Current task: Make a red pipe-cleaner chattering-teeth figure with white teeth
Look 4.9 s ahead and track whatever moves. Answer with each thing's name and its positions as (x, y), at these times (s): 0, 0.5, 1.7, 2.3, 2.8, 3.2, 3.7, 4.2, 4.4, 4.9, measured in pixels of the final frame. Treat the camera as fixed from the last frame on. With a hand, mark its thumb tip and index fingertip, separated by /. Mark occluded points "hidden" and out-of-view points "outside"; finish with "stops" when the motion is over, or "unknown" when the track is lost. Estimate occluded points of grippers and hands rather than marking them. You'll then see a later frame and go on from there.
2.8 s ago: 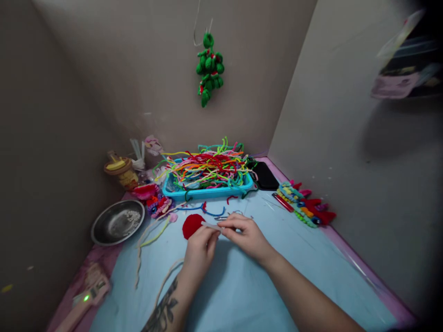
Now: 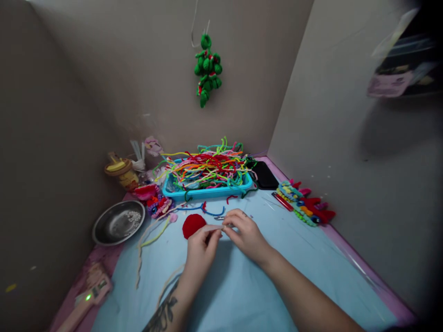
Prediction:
white pipe cleaner: (176, 272) (222, 229) (177, 268) (175, 265) stops

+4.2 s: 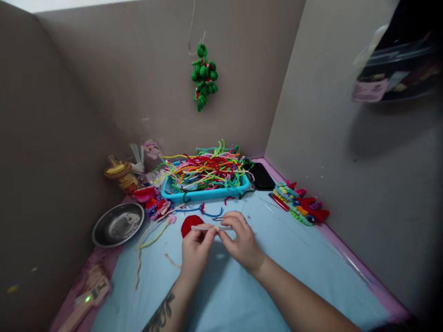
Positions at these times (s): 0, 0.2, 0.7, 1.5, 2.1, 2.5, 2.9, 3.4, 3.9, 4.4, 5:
white pipe cleaner: (176, 265) (176, 264) (176, 262) (220, 229) (217, 230) (217, 226) (220, 227) (218, 230) (217, 230) (217, 229) (218, 221)

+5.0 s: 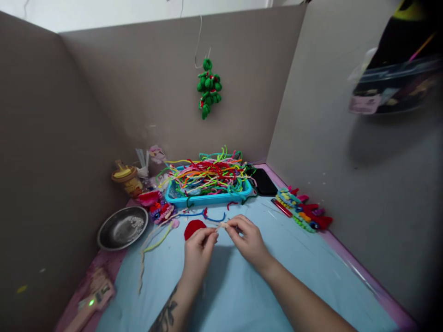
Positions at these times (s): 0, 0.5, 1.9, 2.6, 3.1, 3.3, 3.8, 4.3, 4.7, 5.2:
white pipe cleaner: (221, 226) (223, 228) (221, 229) (223, 234) (221, 237) (222, 236) (222, 234) (218, 232) (219, 230) (222, 229)
translucent plastic straw: (216, 228) (218, 229) (218, 231) (215, 234) (213, 237) (214, 237) (215, 234) (213, 232) (213, 229) (217, 229)
right hand: (228, 226)/(225, 229) (229, 228)/(226, 231) (223, 228)/(224, 232) (227, 232)/(228, 235) (225, 234)/(227, 241) (226, 233)/(228, 240) (230, 232)/(229, 237) (224, 234)/(218, 236) (226, 231)/(223, 236) (228, 230)/(226, 233)

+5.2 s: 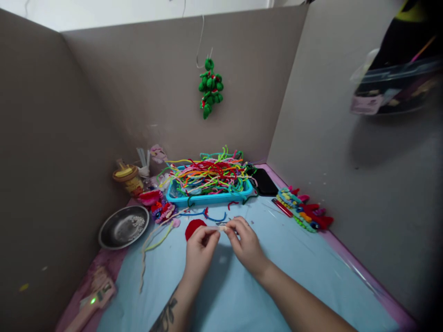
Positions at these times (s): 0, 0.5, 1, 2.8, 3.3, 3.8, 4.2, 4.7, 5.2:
white pipe cleaner: (224, 229) (222, 232) (218, 230) (223, 230) (218, 231) (215, 229) (214, 222) (219, 226) (219, 230)
translucent plastic straw: (218, 229) (217, 232) (214, 230) (233, 232) (230, 233) (226, 231) (219, 224) (223, 226) (226, 231)
left hand: (218, 233)/(219, 233) (217, 231)/(219, 231) (212, 229)/(213, 226) (211, 228)/(214, 228) (211, 230)/(214, 229) (206, 229)/(209, 226) (209, 228)/(211, 225) (214, 228)/(213, 228) (213, 228)/(213, 228)

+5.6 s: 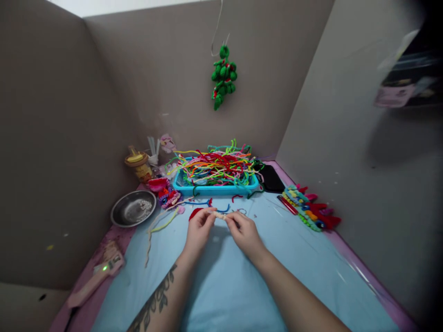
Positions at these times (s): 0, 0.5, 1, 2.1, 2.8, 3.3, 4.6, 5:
left hand: (215, 215)/(215, 210) (218, 215)/(218, 216) (213, 214)/(214, 214) (212, 212)/(212, 212) (213, 215)/(216, 221) (211, 214)/(216, 221) (213, 216)/(215, 222) (210, 214)/(213, 217)
right hand: (229, 218)/(225, 224) (230, 216)/(228, 219) (228, 221)/(226, 219) (230, 217)/(229, 221) (233, 217)/(231, 220) (231, 220)/(230, 222) (232, 219)/(226, 213) (234, 218)/(230, 215)

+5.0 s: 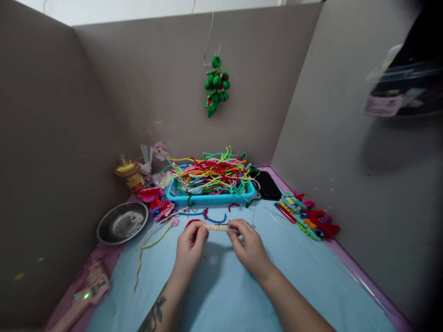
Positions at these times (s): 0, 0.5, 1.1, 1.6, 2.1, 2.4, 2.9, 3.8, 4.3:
white pipe cleaner: (217, 227) (207, 228) (181, 219) (213, 228) (220, 232) (221, 229) (222, 238) stops
translucent plastic straw: (230, 230) (217, 235) (208, 232) (230, 220) (257, 231) stops
left hand: (206, 228)/(209, 231) (213, 231)/(213, 227) (187, 219)/(184, 215) (212, 232)/(212, 228) (214, 236)/(216, 232) (209, 234)/(211, 230) (219, 241)/(223, 237) (218, 239)/(221, 236) (216, 237)/(216, 233)
right hand: (231, 231)/(227, 228) (224, 240)/(222, 239) (225, 240)/(222, 242) (240, 224)/(237, 217) (226, 233)/(226, 230) (230, 229)/(232, 228) (221, 236)/(221, 233) (224, 234)/(224, 232) (226, 235)/(226, 237)

